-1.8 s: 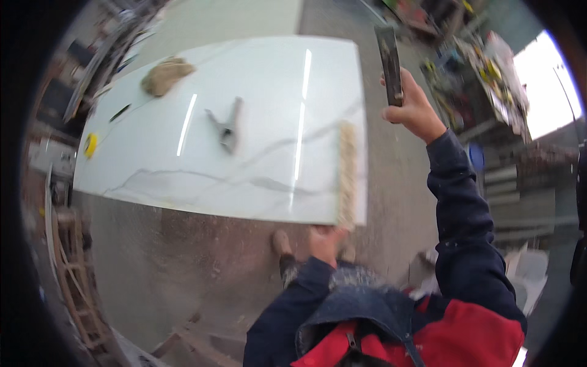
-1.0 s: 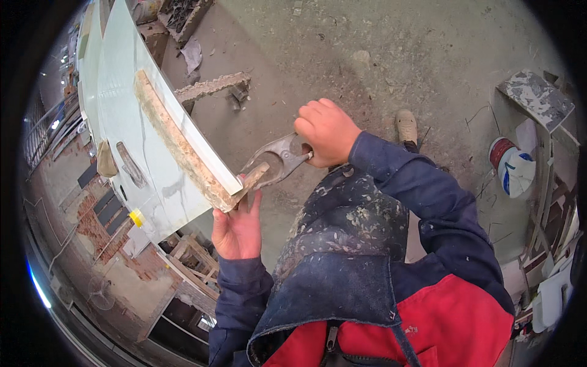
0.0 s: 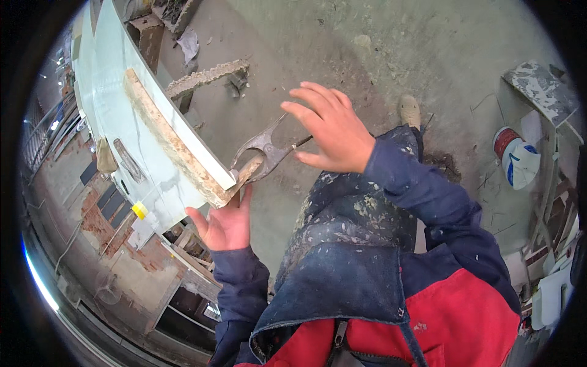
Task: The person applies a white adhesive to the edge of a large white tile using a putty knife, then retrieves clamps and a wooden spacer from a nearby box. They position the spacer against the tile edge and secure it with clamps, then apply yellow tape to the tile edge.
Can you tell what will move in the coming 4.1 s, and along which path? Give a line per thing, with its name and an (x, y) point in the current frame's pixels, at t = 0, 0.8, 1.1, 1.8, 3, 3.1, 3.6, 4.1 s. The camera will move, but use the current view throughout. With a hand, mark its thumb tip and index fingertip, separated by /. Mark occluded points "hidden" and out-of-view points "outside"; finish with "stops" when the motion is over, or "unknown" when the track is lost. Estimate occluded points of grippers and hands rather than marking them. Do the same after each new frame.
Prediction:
grey metal spring clamp: (129, 161) (129, 161) (129, 161) (268, 20) (231, 209) (231, 209) hidden hidden
left hand: (188, 207)/(208, 174) (206, 184)/(209, 158) (213, 184)/(216, 158) (226, 174)/(230, 159) (244, 143)/(256, 132) (247, 170)/(257, 156) (234, 244)/(240, 235) (226, 255)/(230, 250)
right hand: (303, 150)/(288, 105) (117, 153)/(113, 172) (119, 145)/(119, 164) (304, 23)/(299, 10) (152, 151)/(143, 125) (172, 193)/(161, 169) (179, 203)/(168, 200) (167, 223)/(164, 221)

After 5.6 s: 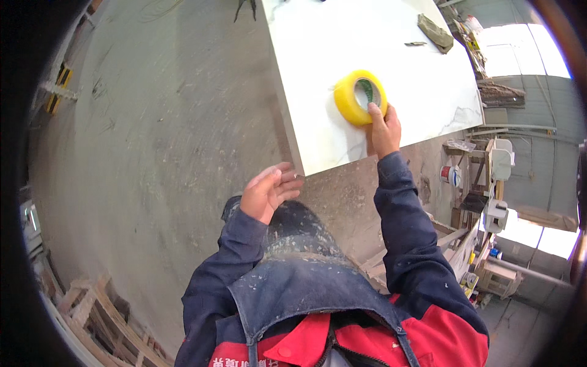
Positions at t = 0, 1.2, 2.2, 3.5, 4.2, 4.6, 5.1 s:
yellow tape roll: (360, 97) (377, 127) (321, 221) (349, 203) (361, 193) stops
left hand: (275, 171)/(288, 166) (247, 174)/(247, 163) (282, 189)/(279, 188) (295, 144)/(286, 124) (295, 163)/(313, 135) (285, 163)/(308, 137) (278, 170)/(304, 142)
right hand: (374, 104)/(379, 100) (374, 155)/(382, 132) (326, 232)/(331, 217) (337, 210)/(351, 205) (352, 199)/(368, 198) (354, 201)/(371, 198) (352, 208)/(372, 198)

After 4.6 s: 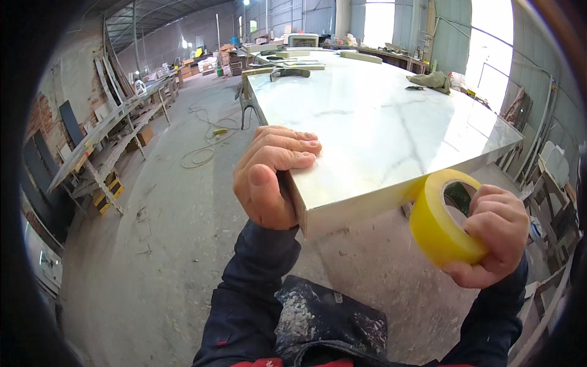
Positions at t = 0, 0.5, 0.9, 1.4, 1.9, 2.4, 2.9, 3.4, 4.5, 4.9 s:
yellow tape roll: (449, 218) (449, 219) (450, 217) (452, 217) (463, 200) (501, 198) (496, 205) (506, 217) (400, 305) (385, 318)
left hand: (256, 176)/(307, 159) (244, 191)/(303, 168) (242, 190)/(301, 167) outside/(292, 253) (442, 313)/(457, 161) (449, 290)/(490, 189) unknown
right hand: (447, 263)/(475, 239) (448, 281)/(475, 239) (455, 277)/(475, 234) (456, 266)/(480, 233) (448, 245)/(470, 211) (496, 239)/(499, 212) (497, 245)/(500, 227) (515, 238)/(514, 226) (392, 340)/(392, 333) (384, 351)/(378, 345)

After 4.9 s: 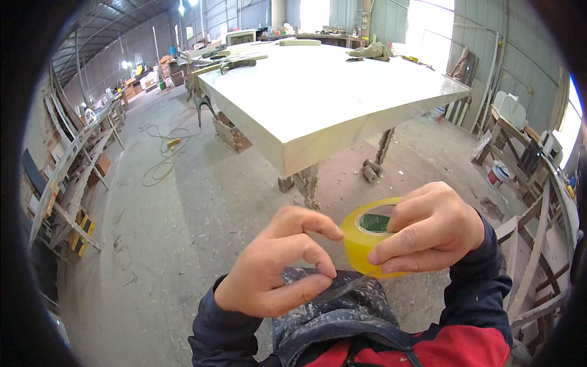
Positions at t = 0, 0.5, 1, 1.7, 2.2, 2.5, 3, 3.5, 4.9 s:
yellow tape roll: (376, 235) (379, 208) (402, 176) (389, 165) (383, 157) (385, 156) (389, 155) stops
left hand: (322, 281)/(326, 274) (312, 269)/(301, 246) (237, 153)/(237, 164) (245, 138)/(245, 144) (244, 130)/(228, 128) (244, 79)/(244, 62) (121, 170)/(131, 116) (148, 168)/(166, 111) (187, 178)/(191, 108)
right hand: (389, 269)/(380, 261) (374, 238)/(372, 224) (388, 243)/(383, 186) (369, 228)/(367, 182) (368, 211)/(366, 165) (368, 218)/(369, 166) (375, 204)/(376, 173) (374, 213)/(386, 177) (381, 218)/(385, 187)

